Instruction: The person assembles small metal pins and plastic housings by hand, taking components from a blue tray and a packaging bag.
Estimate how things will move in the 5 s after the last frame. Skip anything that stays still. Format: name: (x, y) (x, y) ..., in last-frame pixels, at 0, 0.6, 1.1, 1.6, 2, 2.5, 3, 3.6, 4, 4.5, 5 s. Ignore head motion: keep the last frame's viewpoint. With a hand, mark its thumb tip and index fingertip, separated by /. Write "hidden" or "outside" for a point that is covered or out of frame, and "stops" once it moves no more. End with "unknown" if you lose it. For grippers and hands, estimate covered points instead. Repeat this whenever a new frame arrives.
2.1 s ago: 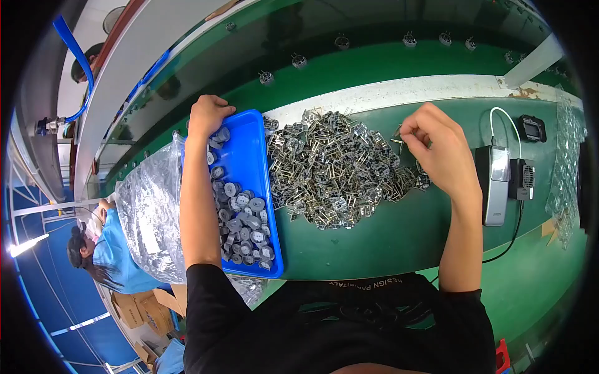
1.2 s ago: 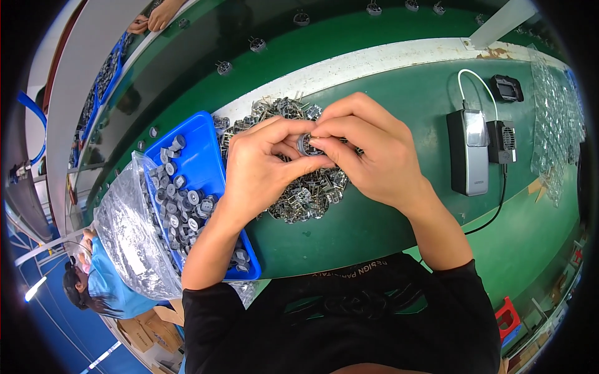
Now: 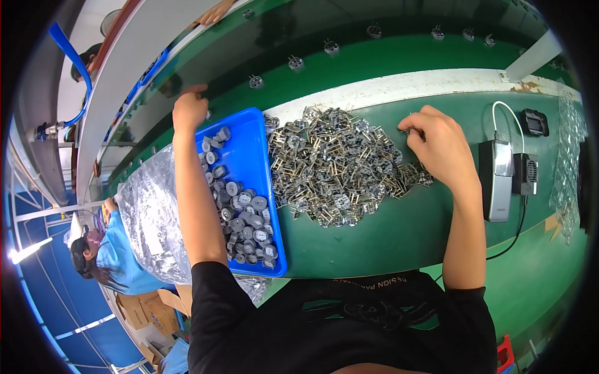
gray round plastic housing: hidden (213, 110) (312, 115) (353, 156) (342, 136) (237, 91) (255, 84) stops
gray round plastic housing: hidden hidden hidden hidden hidden hidden (214, 111) (286, 109) (339, 151) (325, 134) (244, 88)
metal pin insert: (404, 130) (411, 129) (365, 145) (356, 155) hidden hidden hidden hidden hidden hidden hidden
metal pin insert: hidden hidden hidden hidden hidden hidden (390, 123) (369, 142) (354, 150) hidden hidden
left hand: (203, 99)/(203, 84) (209, 116)/(215, 96) (310, 131)/(313, 105) (353, 171)/(355, 143) (334, 141)/(339, 123) (234, 89)/(233, 85) (213, 118)/(213, 97) (290, 127)/(291, 90) (351, 168)/(347, 135) (321, 137)/(328, 118) (240, 83)/(238, 83)
right hand: (414, 133)/(407, 130) (406, 131)/(408, 128) (370, 146)/(374, 137) (364, 152)/(365, 148) (383, 143)/(370, 132) (384, 133)/(384, 128) (399, 124)/(386, 108) (368, 147)/(371, 137) (361, 153)/(364, 146) (375, 140)/(369, 131) (392, 136)/(390, 125)

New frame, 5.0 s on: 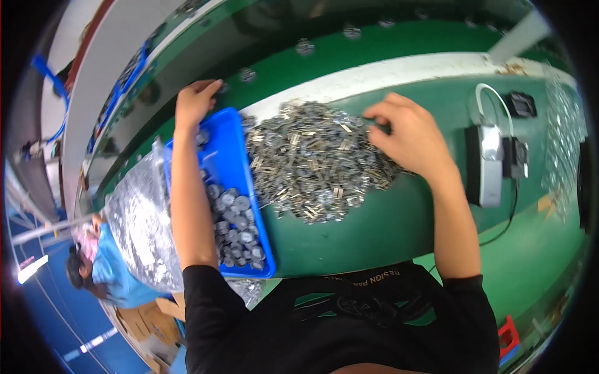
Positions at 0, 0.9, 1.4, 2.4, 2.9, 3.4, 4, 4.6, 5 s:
gray round plastic housing: (222, 87) (267, 58) stops
gray round plastic housing: hidden (165, 111) (332, 127) (341, 140) (324, 134) (226, 82) stops
gray round plastic housing: hidden hidden hidden hidden hidden hidden (203, 137) (277, 165) (314, 166)
metal pin insert: hidden (381, 123) (339, 150) (344, 142) hidden hidden hidden hidden hidden
metal pin insert: hidden hidden hidden hidden hidden hidden (352, 119) (324, 156) (329, 158)
left hand: (218, 82)/(217, 83) (189, 112)/(180, 103) (323, 143)/(333, 116) (340, 160)/(343, 127) (323, 153)/(331, 126) (222, 80)/(221, 78) (208, 139)/(199, 122) (276, 183)/(265, 169) (311, 178)/(307, 156)
right hand: (376, 126)/(374, 115) (393, 119)/(381, 110) (345, 156)/(338, 146) (348, 143)/(351, 133) (347, 142)/(339, 133) (358, 120)/(363, 115) (361, 128)/(358, 113) (339, 157)/(335, 142) (334, 161)/(332, 148)

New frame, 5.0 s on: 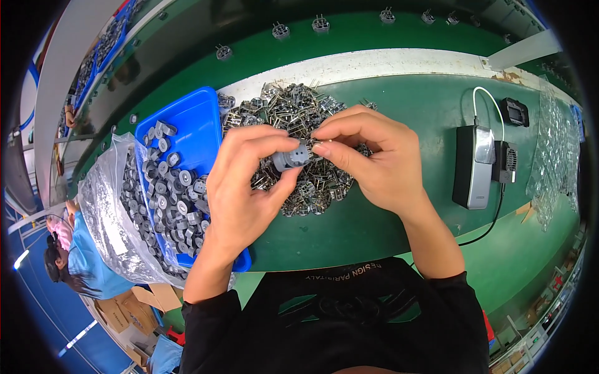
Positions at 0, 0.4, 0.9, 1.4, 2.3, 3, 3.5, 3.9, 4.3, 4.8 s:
gray round plastic housing: (298, 154) (299, 160) (280, 54) (217, 59) (260, 39) stops
gray round plastic housing: (280, 161) (277, 154) (275, 148) (254, 142) (210, 129) (165, 139) (206, 127) (233, 139) (274, 155) (258, 186)
metal pin insert: hidden hidden hidden hidden hidden hidden (289, 73) (282, 131) (280, 144) hidden
left hand: (291, 167)/(290, 143) (302, 165)/(305, 129) (293, 158)/(282, 127) (281, 146)/(289, 119) (232, 123)/(239, 98) (210, 124)/(205, 96) (230, 121)/(230, 92) (256, 139)/(251, 100) (283, 163)/(286, 117) (265, 159)/(267, 125)
right hand: (318, 150)/(317, 135) (316, 153)/(314, 141) (267, 57)/(265, 45) (211, 55)/(203, 48) (288, 125)/(288, 117) (299, 80)/(293, 67) (299, 70)/(287, 65) (295, 136)/(279, 116) (290, 138)/(280, 131) (281, 159)/(263, 148)

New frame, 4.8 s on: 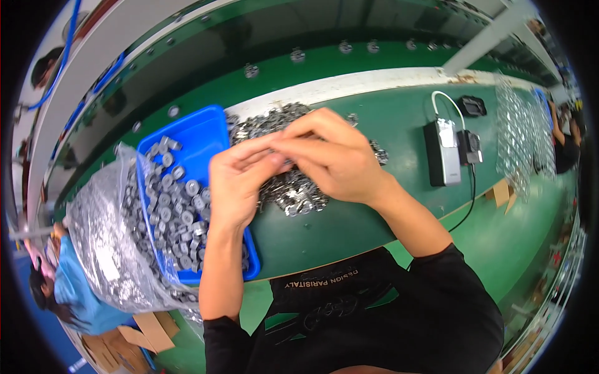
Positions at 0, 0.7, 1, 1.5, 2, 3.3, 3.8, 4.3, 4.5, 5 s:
gray round plastic housing: (285, 164) (221, 70) (235, 63) (264, 48) stops
gray round plastic housing: hidden hidden hidden (191, 101) (310, 145) (244, 66) stops
gray round plastic housing: hidden hidden hidden hidden hidden hidden (184, 95) (321, 130) (326, 143) (323, 140)
metal pin insert: hidden hidden hidden (357, 109) (318, 146) hidden hidden hidden hidden hidden
metal pin insert: hidden hidden hidden hidden hidden (355, 105) (351, 116) (325, 138) (322, 145) (319, 144)
left hand: (276, 159)/(277, 131) (199, 71)/(198, 72) (182, 74)/(181, 73) (194, 107)/(189, 94) (309, 172)/(302, 142) (202, 78)/(195, 77) (177, 110)/(171, 99) (302, 157)/(308, 129) (315, 168)/(317, 139) (320, 159)/(320, 137)
right hand: (294, 152)/(283, 140) (341, 123)/(336, 117) (344, 127)/(344, 116) (363, 113)/(362, 103) (327, 146)/(327, 133) (360, 114)/(358, 109) (356, 119)/(347, 110) (329, 143)/(330, 132) (327, 144)/(330, 136) (327, 145)/(326, 136)

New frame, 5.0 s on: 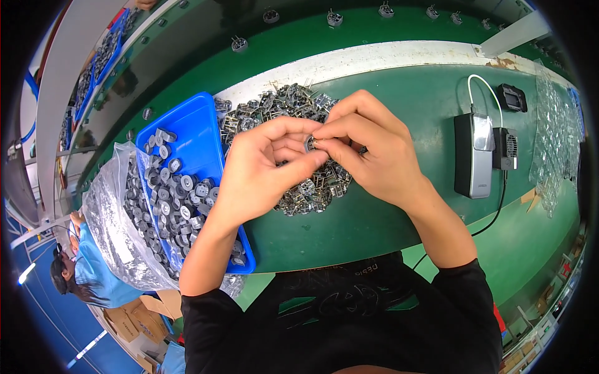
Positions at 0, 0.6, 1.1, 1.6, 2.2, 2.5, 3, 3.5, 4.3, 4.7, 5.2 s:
gray round plastic housing: (311, 144) (198, 71) (216, 59) stops
gray round plastic housing: hidden hidden (144, 109) (217, 111) (316, 147) (315, 149) (313, 147) (191, 68) (236, 48) stops
gray round plastic housing: hidden hidden hidden hidden hidden hidden hidden hidden (162, 106) (185, 80) (317, 138)
metal pin insert: hidden hidden (363, 104) (334, 122) (319, 142) (318, 147) hidden hidden hidden hidden hidden
metal pin insert: hidden hidden hidden hidden hidden hidden hidden hidden (373, 100) (349, 117) (324, 134)
left hand: (316, 158)/(318, 129) (197, 67)/(196, 61) (158, 106)/(151, 94) (240, 116)/(241, 83) (325, 162)/(327, 121) (323, 169)/(331, 124) (323, 161)/(329, 124) (197, 68)/(195, 62) (166, 102)/(158, 99) (202, 89)/(198, 68) (317, 155)/(325, 117)
right hand: (326, 141)/(323, 132) (354, 110)/(355, 102) (375, 104)/(357, 93) (339, 121)/(341, 112) (321, 144)/(324, 134) (323, 144)/(329, 141) (326, 144)/(323, 135) (367, 124)/(366, 111) (381, 104)/(369, 95) (350, 124)/(352, 110) (332, 133)/(331, 126)

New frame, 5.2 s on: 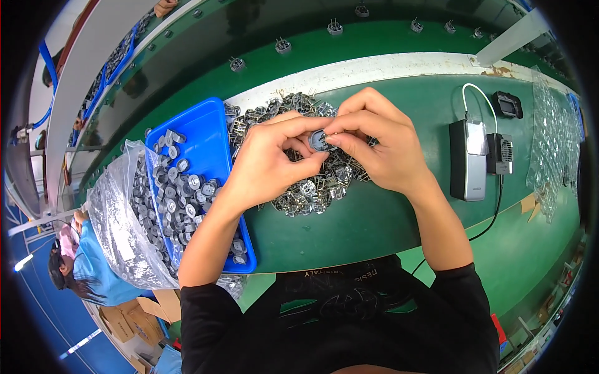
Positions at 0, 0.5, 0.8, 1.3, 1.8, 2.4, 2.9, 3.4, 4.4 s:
gray round plastic housing: (319, 140) (321, 143) (322, 142) (207, 80) (226, 73) stops
gray round plastic housing: hidden hidden hidden hidden hidden (230, 154) (307, 150) (311, 168) (219, 62)
gray round plastic housing: hidden hidden hidden hidden hidden (242, 131) (289, 175) (289, 183) hidden
metal pin insert: hidden hidden hidden hidden (364, 125) (340, 141) (333, 141) (316, 163) hidden
left hand: (319, 158)/(327, 124) (324, 160)/(332, 130) (325, 159)/(333, 129) (210, 75)/(208, 71) (179, 124)/(171, 124) (233, 172)/(231, 141) (291, 171)/(299, 156) (302, 186)/(307, 178) (215, 61)/(218, 59)
right hand: (333, 137)/(332, 130) (329, 138)/(329, 132) (330, 138)/(327, 131) (361, 117)/(359, 110) (370, 124)/(376, 118) (344, 141)/(347, 133) (336, 144)/(333, 134) (319, 163)/(319, 157) (357, 129)/(357, 118)

